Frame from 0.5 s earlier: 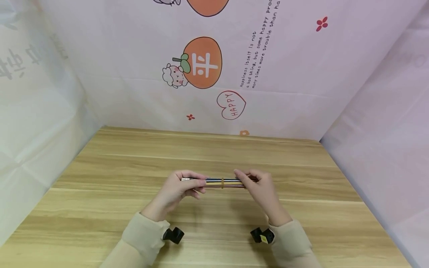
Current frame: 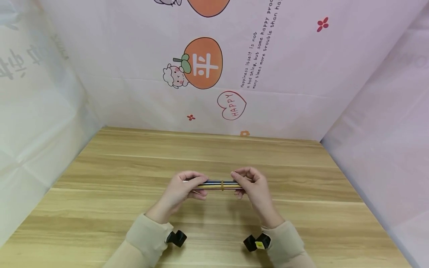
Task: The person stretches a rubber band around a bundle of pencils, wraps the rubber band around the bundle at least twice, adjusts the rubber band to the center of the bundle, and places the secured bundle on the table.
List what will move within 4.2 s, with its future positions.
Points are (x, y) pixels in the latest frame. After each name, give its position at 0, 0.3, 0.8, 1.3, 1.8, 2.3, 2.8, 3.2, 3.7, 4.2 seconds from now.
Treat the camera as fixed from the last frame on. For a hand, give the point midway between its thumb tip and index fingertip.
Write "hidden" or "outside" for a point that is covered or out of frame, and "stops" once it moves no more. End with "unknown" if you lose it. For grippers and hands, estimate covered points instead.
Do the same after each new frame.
left hand: (213, 180) (209, 176) (208, 178) (208, 179) (201, 174) (198, 175) (196, 175) stops
right hand: (237, 175) (233, 177) (235, 178) (234, 178) (240, 175) (241, 177) (242, 179) stops

